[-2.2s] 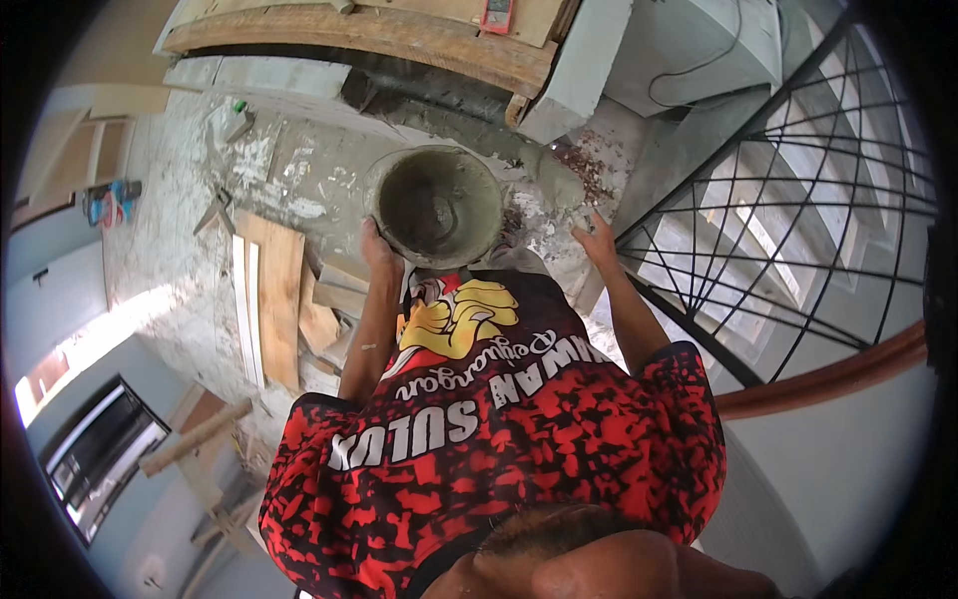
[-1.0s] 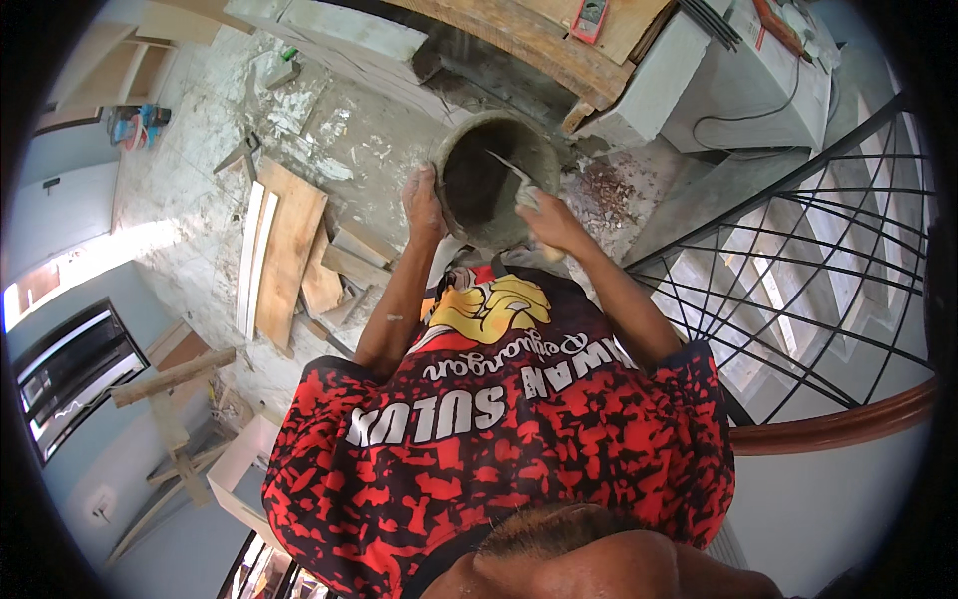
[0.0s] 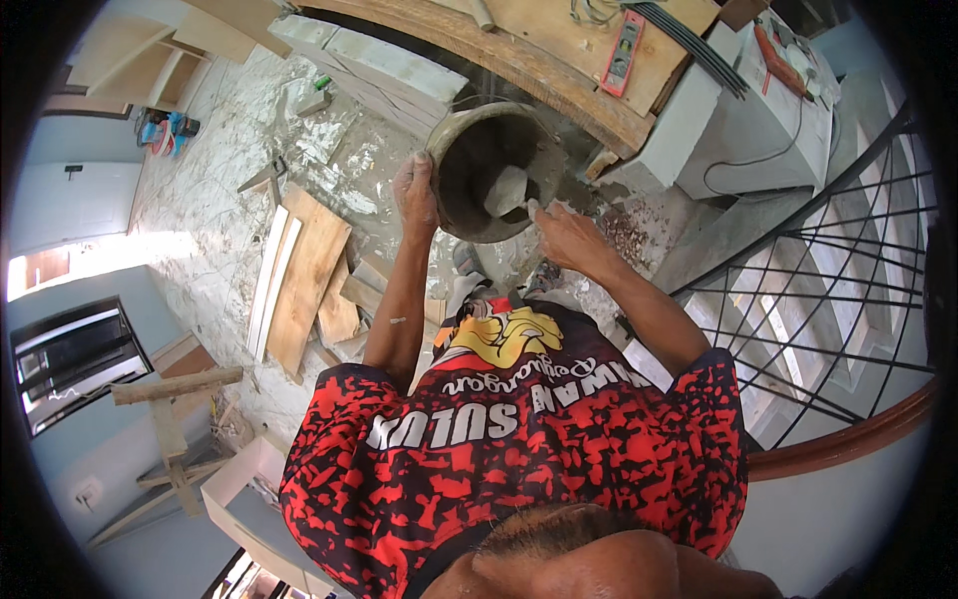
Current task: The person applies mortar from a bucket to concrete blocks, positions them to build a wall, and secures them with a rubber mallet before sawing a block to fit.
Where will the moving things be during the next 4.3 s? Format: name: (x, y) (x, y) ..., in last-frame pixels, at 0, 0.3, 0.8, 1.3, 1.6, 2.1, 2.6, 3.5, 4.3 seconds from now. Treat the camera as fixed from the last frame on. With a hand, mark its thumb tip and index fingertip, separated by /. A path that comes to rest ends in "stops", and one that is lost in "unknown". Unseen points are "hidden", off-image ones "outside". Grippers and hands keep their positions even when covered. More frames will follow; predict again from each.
mortar bucket: (494, 172) (487, 161) (489, 152) (493, 153) (522, 167) (518, 206) (442, 203) (420, 209) (432, 219)
wooden-handled trowel: (518, 198) (522, 192) (525, 175) (545, 175) (527, 212) (608, 258) (620, 240) (693, 248) (638, 243)
left hand: (422, 155)/(439, 152) (422, 146)/(440, 144) (423, 141)/(437, 136) (471, 116)/(473, 113) (475, 131)/(488, 131) (448, 201)/(458, 198) (372, 209)/(384, 200) (362, 221)/(372, 219) (368, 233)/(378, 228)
right hand: (551, 233)/(536, 203) (544, 227)/(537, 197) (552, 215)/(549, 188) (568, 198)/(556, 179) (546, 244)/(548, 220) (606, 283)/(613, 268) (609, 274)/(624, 264) (687, 269)/(694, 264) (633, 272)/(641, 264)

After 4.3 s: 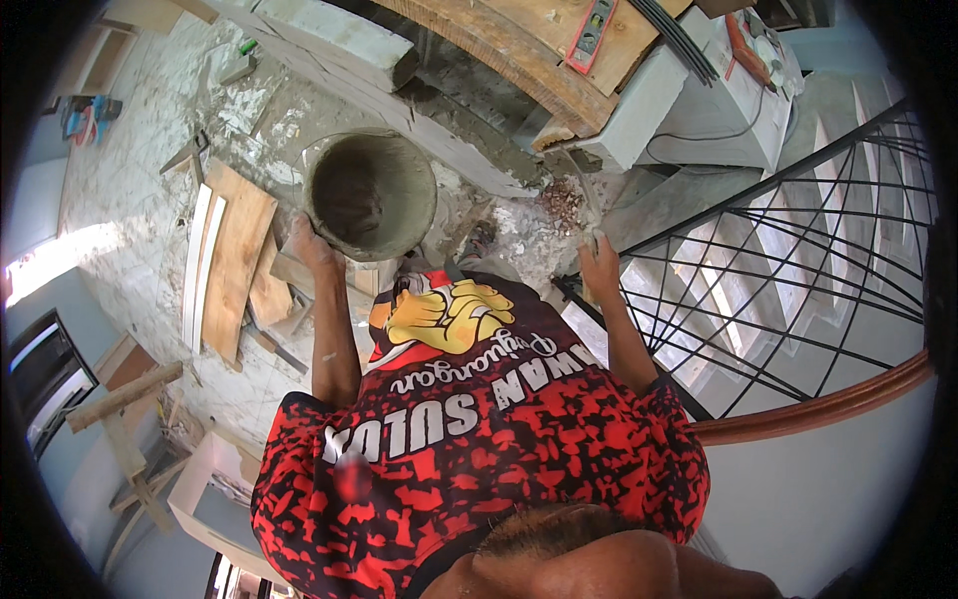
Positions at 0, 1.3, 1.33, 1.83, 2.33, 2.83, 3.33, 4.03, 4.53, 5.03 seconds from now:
mortar bucket: (370, 195) (404, 153) (404, 152) (399, 154) (421, 161) (434, 139) (382, 180) (386, 183) (428, 178) (460, 174)
wooden-handled trowel: (587, 217) (550, 221) (548, 216) (552, 184) (502, 192) (499, 211) (554, 211) (601, 198) (517, 218) (466, 209)
left hand: (301, 214)/(312, 208) (319, 159)/(334, 148) (318, 159)/(333, 148) (320, 143)/(338, 139) (350, 117)/(372, 125) (352, 140)/(367, 141) (317, 190)/(329, 190) (321, 194)/(332, 188) (358, 168)/(372, 166) (426, 141)/(433, 144)
right hand: (582, 246)/(589, 238) (561, 256)/(568, 237) (557, 257)/(563, 239) (573, 214)/(573, 198) (539, 215)/(532, 192) (512, 252)/(518, 230) (546, 229)/(551, 222) (610, 207)/(600, 207) (547, 258)/(545, 232) (501, 223)/(489, 205)

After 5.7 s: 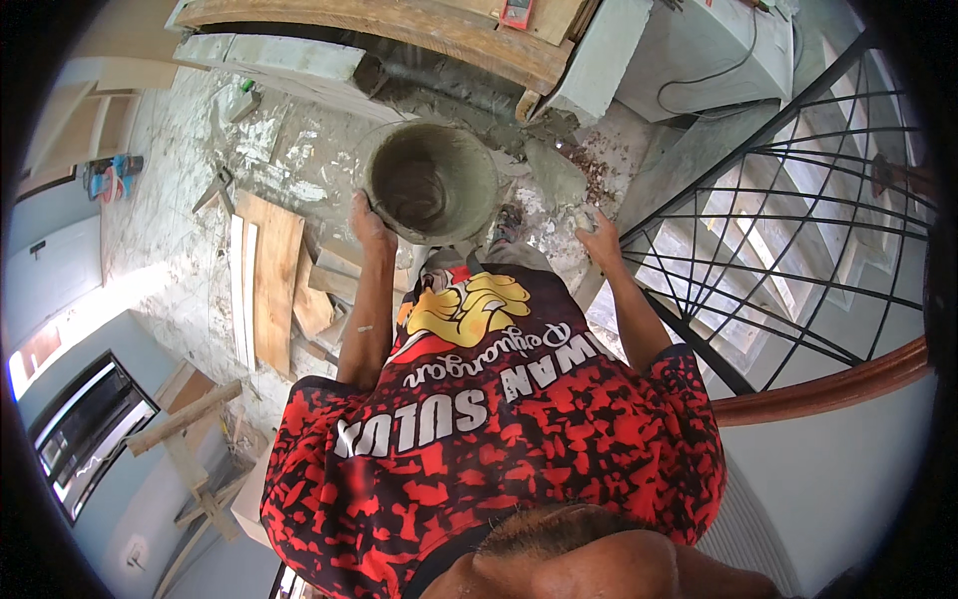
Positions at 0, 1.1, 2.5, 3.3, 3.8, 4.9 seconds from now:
wooden-handled trowel: (567, 192) (615, 174) (574, 180) (561, 200) (560, 196) (599, 174)
left hand: (359, 191)/(368, 185) (352, 210)/(360, 204) (356, 205)/(367, 194) (357, 175)/(368, 169) (363, 171)/(376, 166) (356, 181)/(368, 171)
right hand: (577, 229)/(582, 208) (617, 191)/(613, 173) (576, 211)/(583, 202) (574, 214)/(554, 210) (575, 211)/(555, 211) (601, 204)/(613, 186)

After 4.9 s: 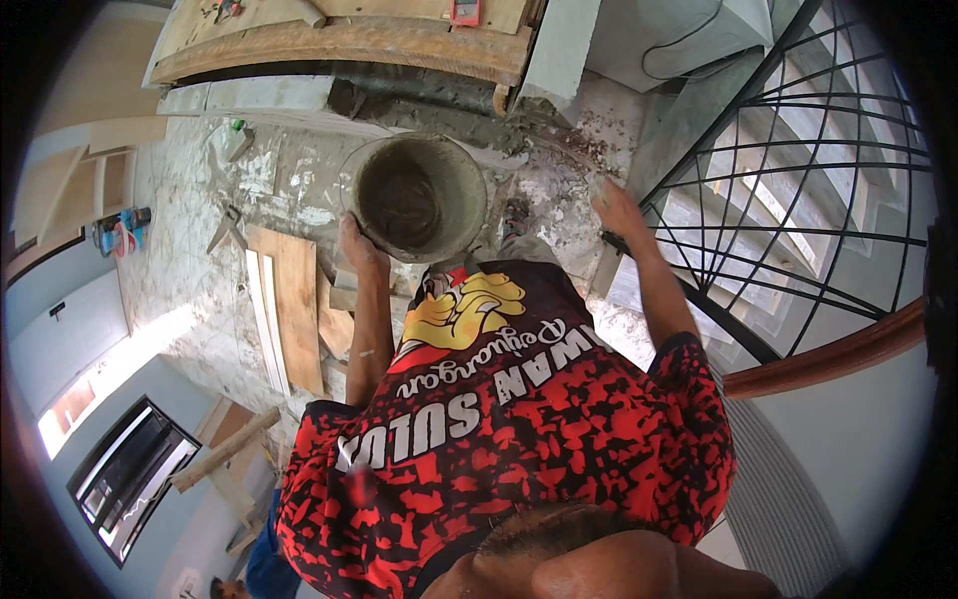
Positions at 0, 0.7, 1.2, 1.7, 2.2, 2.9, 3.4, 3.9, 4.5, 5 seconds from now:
mortar bucket: (418, 198) (419, 203) (417, 208) (418, 207) (420, 206) (424, 204) (417, 208) (425, 187) (442, 185) (420, 199)
wooden-handled trowel: (587, 169) (603, 166) (576, 146) (569, 160) (567, 161) (561, 177) (525, 199) (452, 207) (481, 217) (559, 164)
left hand: (346, 216)/(357, 205) (347, 231)/(359, 217) (347, 237)/(357, 226) (354, 236)/(360, 227) (351, 234)/(361, 226) (353, 230)/(362, 221) (348, 238)/(358, 230) (350, 205)/(365, 194) (383, 189)/(398, 185) (358, 227)/(365, 222)
right hand: (594, 199)/(603, 179) (622, 190)/(630, 173) (586, 171)/(598, 162) (578, 184)/(588, 179) (576, 185)/(584, 178) (565, 201)/(575, 195) (541, 217)/(544, 201) (480, 225)/(479, 210) (500, 210)/(496, 227) (568, 174)/(565, 173)

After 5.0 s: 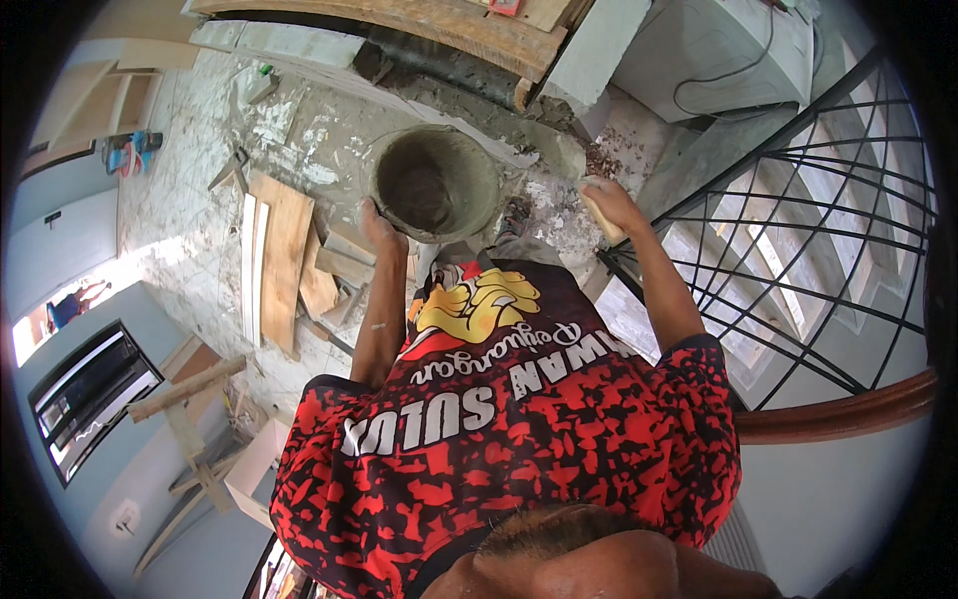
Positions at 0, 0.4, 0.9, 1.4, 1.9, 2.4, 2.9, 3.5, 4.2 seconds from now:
mortar bucket: (434, 183) (424, 185) (430, 188) (419, 187) (426, 186) (426, 194) (428, 192) (428, 192) (383, 199)
wooden-handled trowel: (576, 177) (570, 172) (548, 185) (534, 188) (545, 192) (558, 184) (558, 189) (573, 206) (489, 164)
left hand: (367, 198)/(376, 194) (359, 205)/(368, 197) (359, 204)/(370, 198) (346, 201)/(360, 188) (354, 202)/(365, 200) (354, 211)/(366, 201) (356, 207)/(366, 199) (357, 211)/(367, 204) (321, 226)/(331, 212)
right hand: (583, 188)/(580, 187) (566, 197)/(578, 186) (543, 201)/(549, 195) (543, 203)/(530, 207) (556, 194)/(554, 204) (569, 182)/(574, 191) (571, 193)/(571, 205) (578, 212)/(577, 215) (488, 171)/(479, 180)

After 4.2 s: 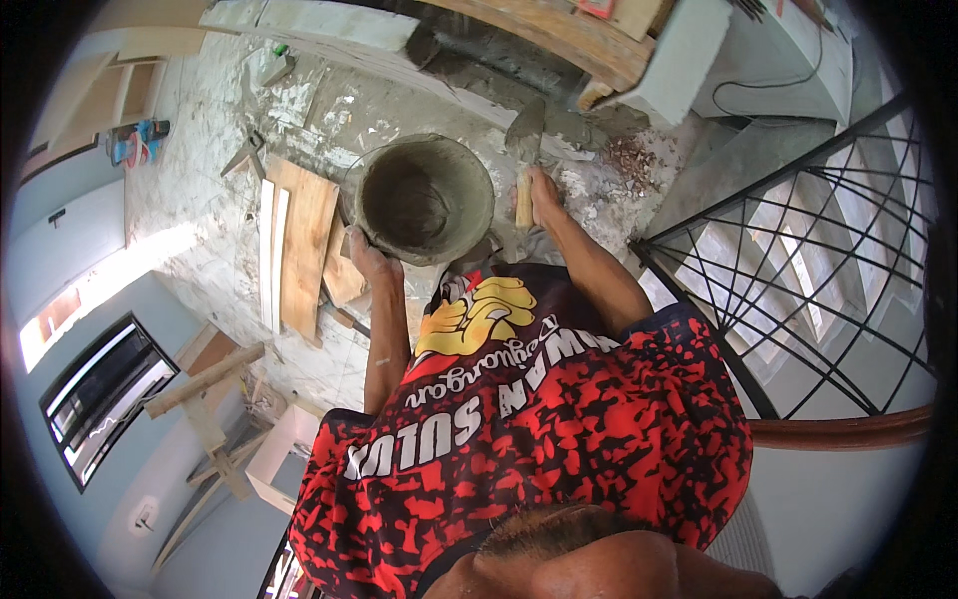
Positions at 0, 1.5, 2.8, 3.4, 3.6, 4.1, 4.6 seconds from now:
mortar bucket: (424, 199) (297, 247) (331, 252) stops
wooden-handled trowel: (525, 157) (331, 244) (351, 239) stops
large plywood sheet: (304, 244) (304, 244) (304, 244) (205, 253) (211, 253) (226, 280) (226, 280)
short plywood offcut: (341, 273) (341, 273) (300, 301) (213, 252) (220, 257) (266, 293) (266, 293)
notched pale concrete block: hidden (359, 380) (359, 380) (359, 380) (359, 380) (359, 380) (400, 359)
left hand: (354, 226)/(364, 212) (278, 262)/(291, 254) (307, 347)/(314, 347) (211, 308)/(214, 319) (223, 300)/(220, 307) (401, 386)/(410, 394) (447, 348)/(451, 336)
right hand: (529, 167)/(518, 177) (319, 251)/(332, 247) (357, 263)/(360, 257) (345, 240)/(346, 233) (349, 239)/(349, 233) (336, 237)/(337, 231) (335, 232)/(336, 227)

